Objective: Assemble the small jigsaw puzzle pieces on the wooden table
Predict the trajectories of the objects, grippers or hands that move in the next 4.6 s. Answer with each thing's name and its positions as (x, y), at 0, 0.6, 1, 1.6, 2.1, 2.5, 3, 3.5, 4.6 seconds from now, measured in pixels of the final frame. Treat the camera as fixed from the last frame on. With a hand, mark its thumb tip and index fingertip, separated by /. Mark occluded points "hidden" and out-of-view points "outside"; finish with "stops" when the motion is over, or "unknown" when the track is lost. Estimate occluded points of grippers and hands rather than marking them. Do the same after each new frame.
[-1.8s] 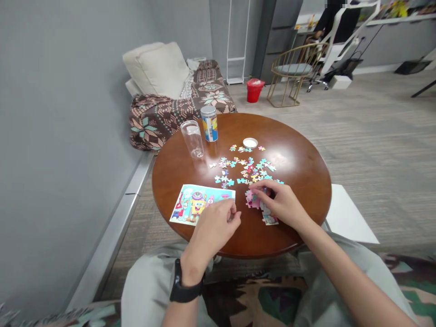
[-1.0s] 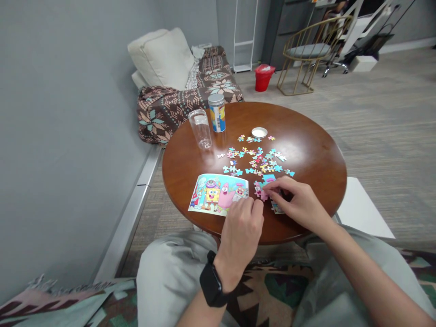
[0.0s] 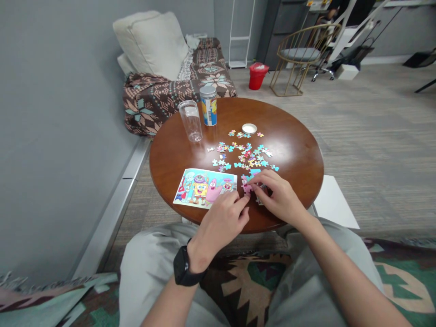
right hand: (253, 185)/(247, 189) (256, 183)/(249, 185) (258, 180)/(252, 183) (262, 178)/(255, 175) (262, 177)/(255, 177) (262, 176)/(255, 177) (264, 176)/(257, 177) (264, 177)/(256, 176) (271, 175)/(267, 166)

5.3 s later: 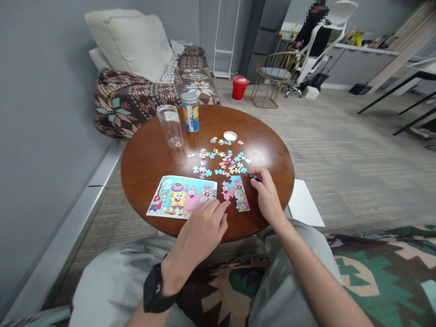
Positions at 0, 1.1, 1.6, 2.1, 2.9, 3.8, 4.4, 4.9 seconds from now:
pink jigsaw puzzle piece: (203, 152) (203, 152) (203, 152) (203, 152) (203, 152) (202, 154) (226, 170) (233, 192)
right hand: (253, 180)/(249, 174) (257, 177)/(251, 174) (254, 178)/(249, 176) (252, 179)/(246, 178) (250, 180)/(246, 178) (205, 160)/(203, 163) (223, 171)/(227, 172) (235, 192)/(234, 193)

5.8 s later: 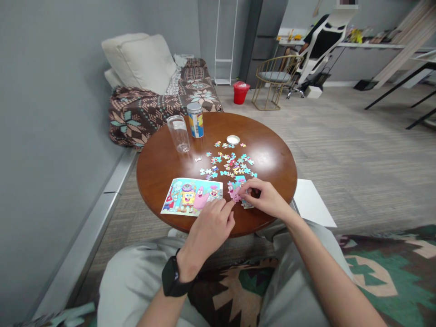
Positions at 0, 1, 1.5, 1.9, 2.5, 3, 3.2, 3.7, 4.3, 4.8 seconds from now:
pink jigsaw puzzle piece: (238, 193) (241, 190) (244, 189) (250, 187) (243, 187) (237, 192) (238, 191) (242, 189) (239, 195) (236, 199)
left hand: (229, 213)/(236, 205) (231, 215)/(237, 205) (231, 215)/(236, 206) (231, 215)/(237, 205) (230, 215)/(236, 206) (232, 215)/(237, 206) (232, 215)/(236, 208) (232, 215)/(237, 207) (229, 207)/(232, 204) (233, 202)/(233, 206)
right hand: (241, 195)/(239, 197) (243, 189)/(241, 192) (246, 186)/(239, 192) (250, 182)/(247, 190) (241, 189)/(243, 186) (240, 192)/(233, 194) (240, 193)/(236, 192) (242, 191)/(239, 189) (242, 195)/(242, 188) (238, 203)/(238, 197)

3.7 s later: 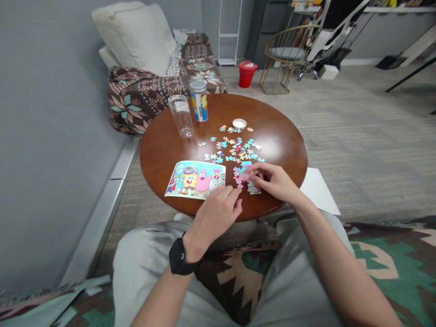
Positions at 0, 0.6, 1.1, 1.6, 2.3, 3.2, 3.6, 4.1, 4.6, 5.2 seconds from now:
pink jigsaw puzzle piece: (249, 174) (245, 180) (242, 184) (242, 185) (242, 184) (243, 184) (243, 184) (246, 177) stops
left hand: (237, 200)/(242, 193) (234, 192)/(237, 189) (238, 187)/(238, 192) (241, 188)/(241, 192) (239, 187)/(241, 191) (241, 190)/(240, 191) (238, 189)/(240, 193) (238, 194)/(243, 189) stops
right hand: (248, 176)/(245, 174) (248, 180)/(249, 173) (245, 188)/(244, 182) (247, 184)/(241, 184) (246, 184)/(240, 185) (246, 182)/(242, 180) (245, 186)/(242, 183) (247, 176)/(243, 178) stops

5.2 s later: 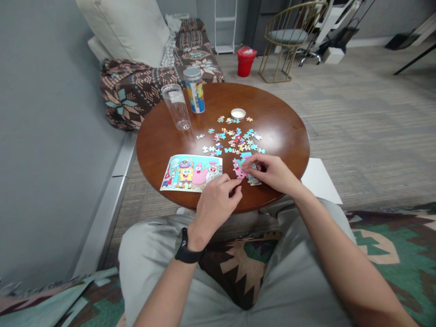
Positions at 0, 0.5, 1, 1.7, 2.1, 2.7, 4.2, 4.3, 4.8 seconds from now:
left hand: (237, 187)/(242, 182) (237, 187)/(243, 182) (237, 187)/(242, 183) (236, 188)/(242, 181) (237, 188)/(242, 181) (237, 188)/(244, 178) (234, 187)/(238, 183) (234, 188)/(237, 183) (229, 183)/(228, 173)
right hand: (245, 169)/(243, 169) (249, 173)/(247, 171) (249, 174)/(244, 176) (249, 178)/(241, 179) (252, 177)/(243, 178) (254, 177)/(246, 180) (257, 170)/(254, 180) (257, 170)/(254, 181) (266, 162)/(256, 153)

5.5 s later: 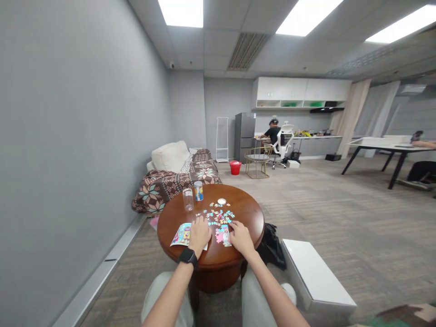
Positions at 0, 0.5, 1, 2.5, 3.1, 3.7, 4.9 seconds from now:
left hand: (207, 227)/(207, 225) (209, 216)/(208, 216) (208, 217)/(209, 218) (218, 225)/(221, 222) (219, 225)/(222, 224) (220, 226)/(224, 225) (210, 220)/(212, 221)
right hand: (235, 232)/(228, 224) (232, 225)/(228, 224) (228, 218)/(226, 220) (228, 221)/(222, 221) (228, 222)/(223, 218) stops

